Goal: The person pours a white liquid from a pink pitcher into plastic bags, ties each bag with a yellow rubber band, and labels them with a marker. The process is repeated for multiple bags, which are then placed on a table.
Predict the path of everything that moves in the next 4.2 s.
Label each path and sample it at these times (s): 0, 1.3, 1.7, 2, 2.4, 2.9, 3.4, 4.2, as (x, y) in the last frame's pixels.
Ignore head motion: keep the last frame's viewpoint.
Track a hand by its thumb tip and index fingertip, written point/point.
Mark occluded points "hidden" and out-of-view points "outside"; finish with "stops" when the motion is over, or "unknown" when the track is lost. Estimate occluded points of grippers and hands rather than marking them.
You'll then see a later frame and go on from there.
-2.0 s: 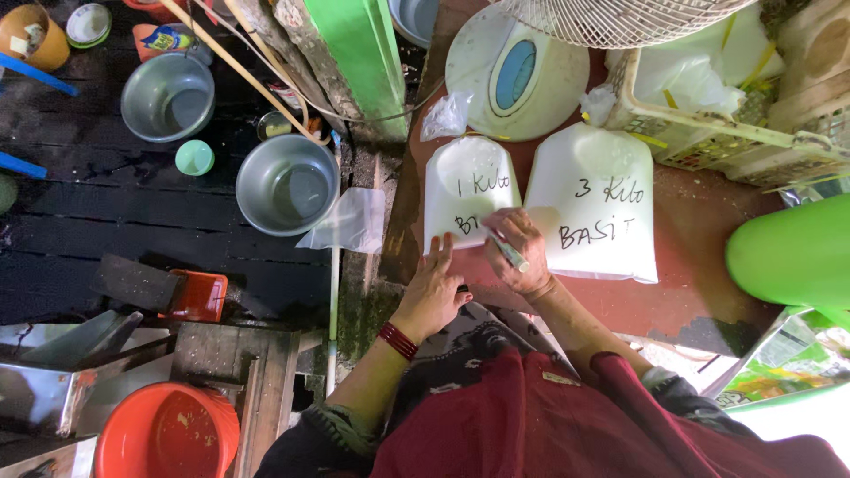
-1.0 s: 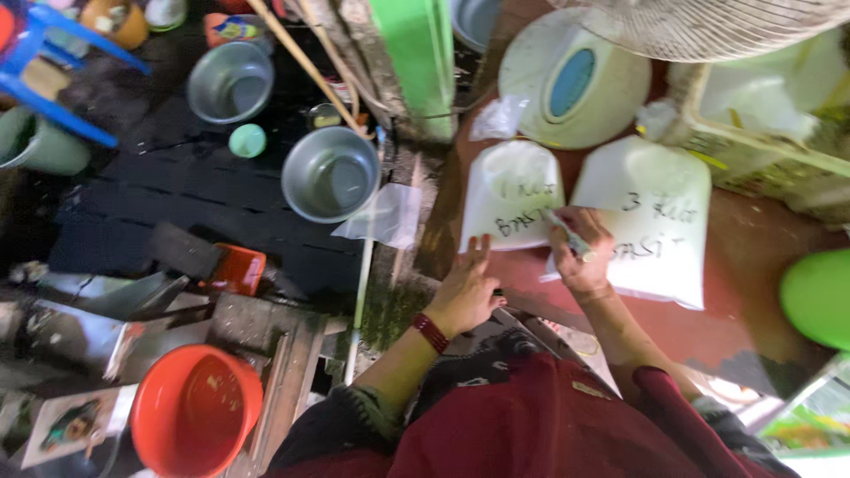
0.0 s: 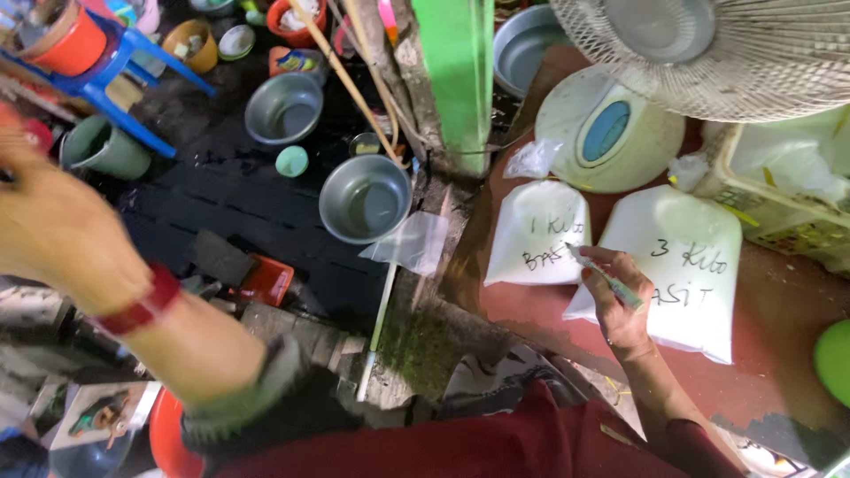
marker pen: (607, 278) (651, 352) outside hidden hidden hidden hidden hidden
clear plastic bag: (794, 162) (794, 162) (794, 162) (794, 162) outside outside (769, 269) (653, 240)
stack of clear plastic bags: (800, 157) (800, 157) (800, 157) (800, 157) outside outside outside outside
left hand: (43, 120)/(54, 136) (591, 355)/(595, 345) (683, 317)/(678, 252) (694, 317)/(698, 267) (685, 275)/(688, 248) (775, 171)/(769, 170) (735, 239)/(730, 233) (591, 238)/(605, 217)
right hand: (591, 269)/(585, 251) (639, 349)/(609, 342) outside outside outside outside (824, 334)/outside outside

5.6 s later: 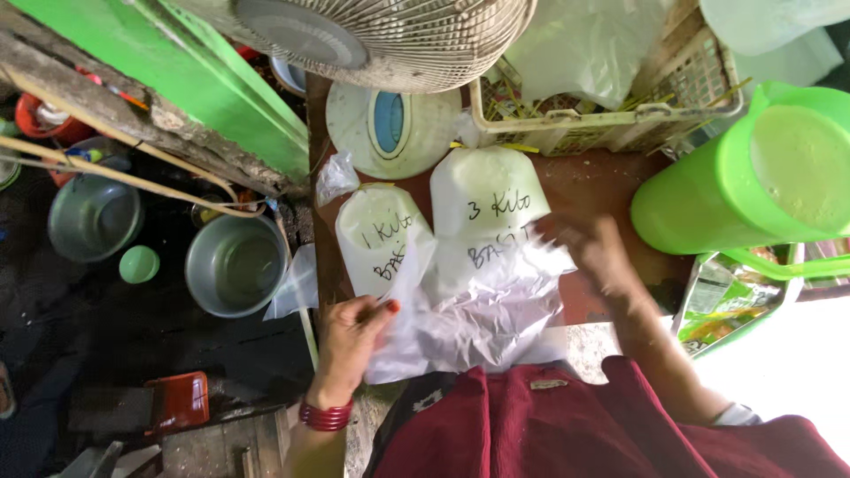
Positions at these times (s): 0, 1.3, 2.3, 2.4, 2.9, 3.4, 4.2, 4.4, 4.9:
clear plastic bag: (465, 305) (633, 300) (635, 227) (651, 228) (733, 271) (817, 258) (810, 247) (812, 250) (830, 264)
green plastic pitcher: (757, 179) (757, 179) (792, 206) (798, 214) (812, 219) outside outside outside outside
left hand: (393, 313)/(390, 322) (521, 300)/(543, 243) (551, 216)/(559, 136) (566, 224)/(580, 127) (667, 250)/(693, 123) (779, 219)/(772, 58) (728, 195)/(773, 38) (729, 199)/(761, 52) (732, 206)/(763, 59)
right hand: (544, 236)/(530, 229) (738, 306)/(756, 294) outside outside outside outside outside outside outside

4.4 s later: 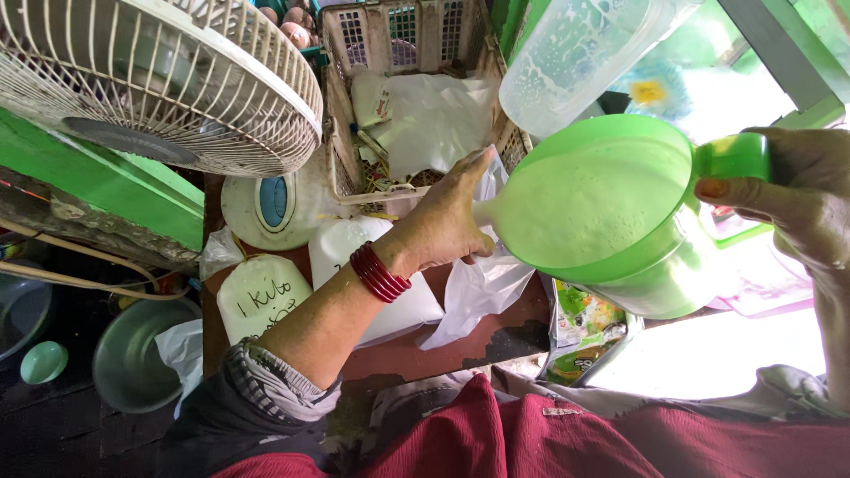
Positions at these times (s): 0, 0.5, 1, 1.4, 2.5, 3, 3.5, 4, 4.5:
clear plastic bag: (483, 281) (490, 292) (498, 300) (497, 303) (498, 307) (501, 309) (508, 314) stops
green plastic pitcher: (611, 212) (622, 212) (623, 212) (624, 213) (621, 205) (626, 202) (641, 193) (652, 165) (679, 151)
left hand: (488, 249)/(485, 145) (490, 255)/(486, 150) (488, 258)/(490, 162) (492, 257)/(495, 164) (496, 260)/(496, 167) (496, 259)/(498, 170) (497, 268)/(510, 174) (505, 269)/(522, 183) (496, 280)/(513, 195)
right hand: (705, 184)/(704, 166) (698, 187)/(700, 151) (684, 186)/(684, 152) (661, 186)/(672, 149) (607, 188)/(623, 142) (602, 190)/(618, 143) (633, 185)/(632, 121) (647, 203)/(645, 123) (614, 250)/(620, 178)

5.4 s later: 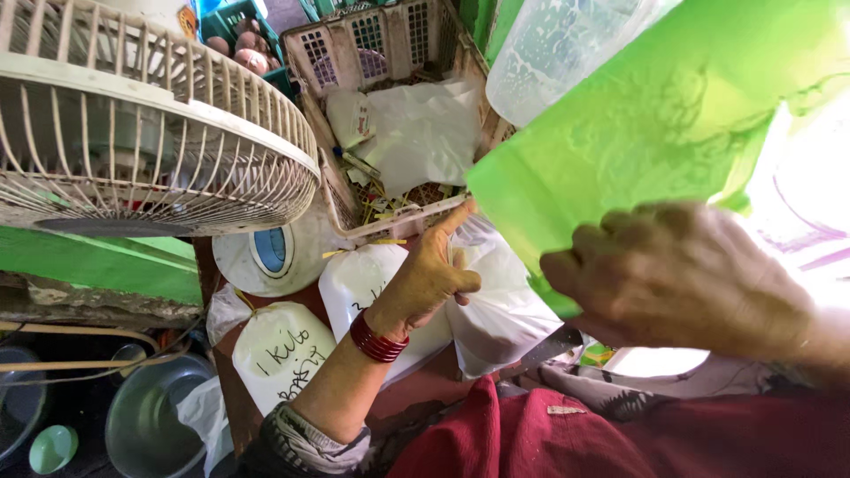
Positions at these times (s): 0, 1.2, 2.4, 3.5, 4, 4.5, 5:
clear plastic bag: (501, 299) (494, 285) (480, 282) (509, 271) (500, 282) (503, 278) (511, 270)
green plastic pitcher: (657, 139) (612, 205) (379, 138) stops
left hand: (480, 281)/(488, 205) (436, 293)/(440, 217) (421, 294)/(423, 221) (455, 252)/(462, 234) (489, 296)/(428, 197) (464, 264)/(472, 257) (518, 270)/(501, 235)
right hand: (568, 271)/(583, 270) (617, 253)/(682, 186) (490, 202)/(469, 140) (564, 259)/(567, 192) (534, 241)/(529, 237) (525, 263)/(522, 243) (514, 259)/(505, 251)

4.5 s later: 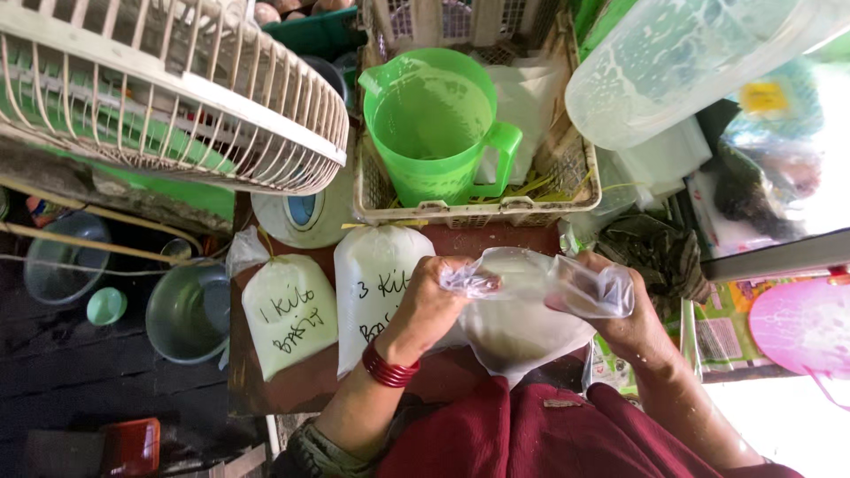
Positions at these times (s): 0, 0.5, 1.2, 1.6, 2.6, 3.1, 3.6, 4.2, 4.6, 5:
clear plastic bag: (525, 315) (536, 310) (508, 302) (504, 300) (500, 305) (501, 309) (503, 304) (503, 309) (512, 321) (519, 315)
green plastic pitcher: (433, 129) (433, 129) (433, 129) (471, 24) (486, 79) stops
yellow tie strip: hidden hidden hidden hidden hidden (412, 196) (439, 81) (501, 139) (539, 319) (539, 315)
yellow tie strip: hidden hidden hidden hidden hidden hidden (432, 163) (478, 177) stops
left hand: (487, 289)/(497, 284) (543, 313)/(536, 270) (512, 310)/(518, 305) (515, 338)/(522, 318) (510, 362)/(509, 349) (522, 377)/(522, 364) (520, 367)/(519, 350) (490, 290)/(499, 289) (497, 293)/(510, 278) (509, 291)/(517, 272)
right hand: (555, 305)/(560, 280) (543, 298)/(536, 285) (505, 230)/(524, 178) (533, 42)/(528, 48) (479, 202)/(472, 196) (432, 208)/(440, 203) (437, 72)/(444, 76) (528, 149)/(523, 146) (535, 306)/(505, 238) (550, 320)/(543, 271)

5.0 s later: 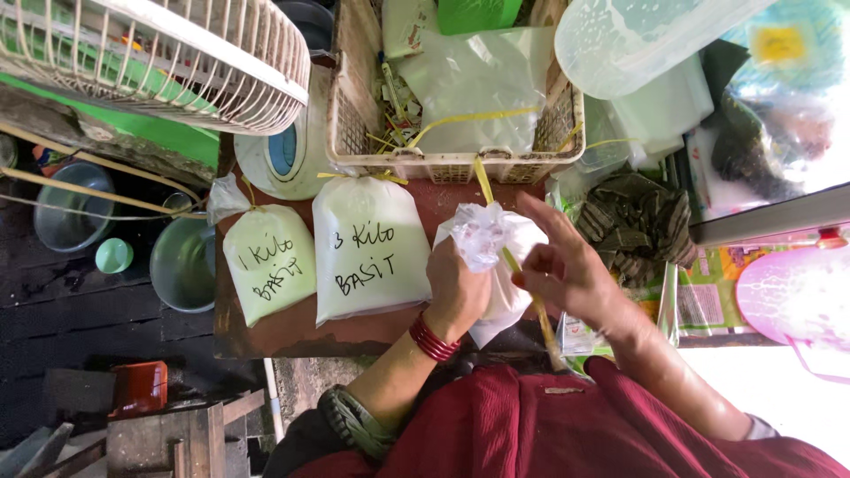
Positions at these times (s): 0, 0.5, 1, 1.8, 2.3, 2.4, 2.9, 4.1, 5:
clear plastic bag: (494, 268) (501, 259) (486, 263) (498, 287) (509, 264) (512, 265) (494, 295) (499, 296) (524, 262)
yellow tie strip: (515, 270) (480, 266) (499, 199) (426, 199) (528, 208) (537, 224) (439, 215) (505, 201) hidden
left hand: (486, 244)/(495, 224) (475, 235)/(479, 228) (456, 258)/(454, 235) (482, 278)/(494, 275) (492, 233)/(510, 221) (500, 228)/(507, 239) (480, 279)/(487, 281) (500, 284)/(503, 286) (525, 260)/(532, 245)
right hand: (526, 275)/(523, 225) (480, 294)/(486, 295) (358, 252)/(348, 262) (466, 234)/(449, 227) (450, 327)/(430, 304) (422, 326)/(400, 298) (467, 234)/(455, 226) (500, 242)/(484, 234) (451, 340)/(434, 318)

